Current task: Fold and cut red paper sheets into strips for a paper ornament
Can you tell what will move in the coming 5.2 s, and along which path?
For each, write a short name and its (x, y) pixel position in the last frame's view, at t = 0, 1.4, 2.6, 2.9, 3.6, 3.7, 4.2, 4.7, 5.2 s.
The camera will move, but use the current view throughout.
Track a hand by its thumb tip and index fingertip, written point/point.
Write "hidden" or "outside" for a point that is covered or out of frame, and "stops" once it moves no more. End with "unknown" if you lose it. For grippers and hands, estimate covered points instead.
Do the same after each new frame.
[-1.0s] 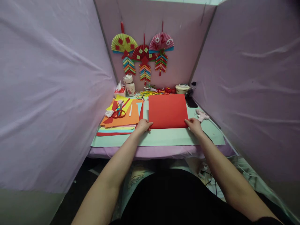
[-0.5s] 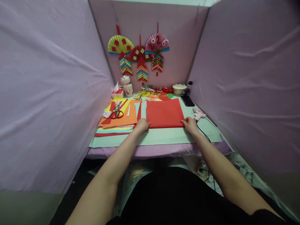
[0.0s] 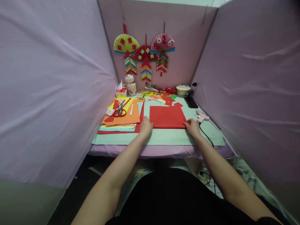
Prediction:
large red paper sheet: (167, 117) (166, 128) (166, 122) (166, 130) (181, 137) (185, 141) (180, 137) stops
left hand: (152, 123)/(148, 119) (151, 131)/(145, 123) (151, 130)/(147, 121) (154, 136)/(151, 131) (169, 153)/(175, 148) (169, 155)/(175, 150) (166, 149)/(170, 146) (163, 147)/(168, 148) (161, 144)/(163, 146)
right hand: (184, 122)/(187, 123) (188, 130)/(190, 126) (185, 130)/(185, 124) (187, 135)/(186, 129) (171, 153)/(164, 141) (172, 154)/(166, 143) (170, 148)/(165, 141) (165, 148)/(160, 142) (163, 145)/(159, 140)

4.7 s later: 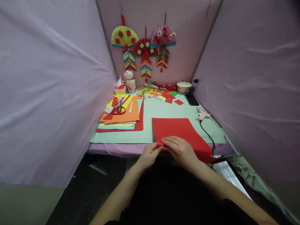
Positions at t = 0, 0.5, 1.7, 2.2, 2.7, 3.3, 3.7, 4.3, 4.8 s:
large red paper sheet: (179, 136) (178, 135) (175, 133) (171, 132) (186, 159) (169, 153) (168, 153) (171, 155) (172, 155)
left hand: (164, 146)/(168, 147) (161, 143)/(163, 145) (156, 140)/(154, 136) (156, 141)/(160, 138) (153, 161)/(157, 157) (156, 134)/(158, 131) (160, 134)/(160, 129) (163, 137)/(164, 137) (164, 138)/(164, 138)
right hand: (165, 147)/(160, 141) (163, 145)/(159, 139) (161, 142)/(157, 139) (164, 148)/(164, 136) (202, 170)/(196, 151) (169, 134)/(169, 132) (159, 130)/(164, 131) (165, 132)/(171, 133) (167, 133)/(171, 134)

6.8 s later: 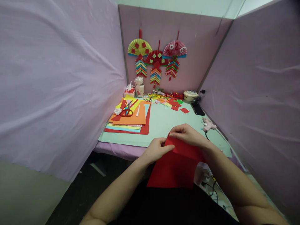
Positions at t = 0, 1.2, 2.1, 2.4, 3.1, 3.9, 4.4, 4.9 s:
large red paper sheet: (177, 162) (177, 156) (165, 149) (168, 157) (167, 153) (168, 152) (170, 153) (174, 156)
left hand: (174, 147)/(174, 148) (165, 144)/(167, 145) (147, 137)/(147, 135) (150, 137)/(151, 135) (166, 144)/(170, 120) (171, 139)/(170, 138) (169, 149)/(169, 145) (171, 149)/(171, 149)
right hand: (171, 135)/(169, 139) (171, 141)/(171, 141) (188, 135)/(183, 130) (184, 133)/(182, 132) (184, 139)/(183, 136) (181, 138)/(177, 136) (187, 138)/(184, 140) (191, 142)/(188, 135)

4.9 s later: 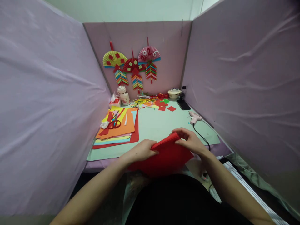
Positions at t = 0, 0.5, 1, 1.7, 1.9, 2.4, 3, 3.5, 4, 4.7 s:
large red paper sheet: (162, 158) (163, 159) (160, 156) (164, 156) (166, 153) (168, 148) (163, 133) (159, 124) stops
left hand: (158, 153)/(159, 152) (158, 155)/(160, 153) (156, 147)/(156, 149) (156, 160)/(158, 150) (151, 162)/(152, 159) (144, 146)/(143, 142) (139, 133)/(138, 131) (144, 134)/(148, 132) (160, 134)/(160, 131) unknown
right hand: (174, 141)/(172, 134) (169, 137)/(170, 139) (165, 132)/(167, 134) (169, 128)/(169, 130) (175, 125)/(175, 126) (189, 121)/(189, 120) (196, 116)/(196, 113) (180, 129)/(176, 129) (180, 135)/(175, 132) (183, 134)/(177, 132)

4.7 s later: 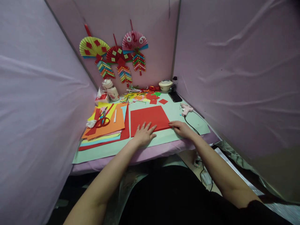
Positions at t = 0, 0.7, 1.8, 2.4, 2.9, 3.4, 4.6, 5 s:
large red paper sheet: (149, 119) (148, 120) (145, 124) (151, 128) (155, 141) (156, 140) (155, 139) (151, 123)
right hand: (175, 127)/(168, 126) (158, 135)/(155, 124) (153, 134)/(156, 130) (151, 148)/(146, 134) (161, 164)/(152, 148) (162, 164)/(153, 148) (161, 160)/(151, 145) (150, 138)/(146, 125)

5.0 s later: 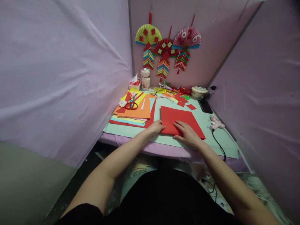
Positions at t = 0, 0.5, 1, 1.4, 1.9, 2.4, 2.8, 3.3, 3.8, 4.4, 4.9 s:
left hand: (167, 128)/(166, 128) (164, 126)/(161, 120) (162, 127)/(162, 122) (161, 127)/(161, 123) (159, 131)/(161, 123) (157, 129)/(158, 120) (157, 129)/(161, 125) (162, 137)/(164, 133) (159, 136)/(163, 130) (159, 139)/(165, 133) (160, 140)/(164, 133)
right hand: (174, 136)/(173, 123) (172, 136)/(172, 123) (171, 136)/(171, 124) (165, 136)/(163, 126) stops

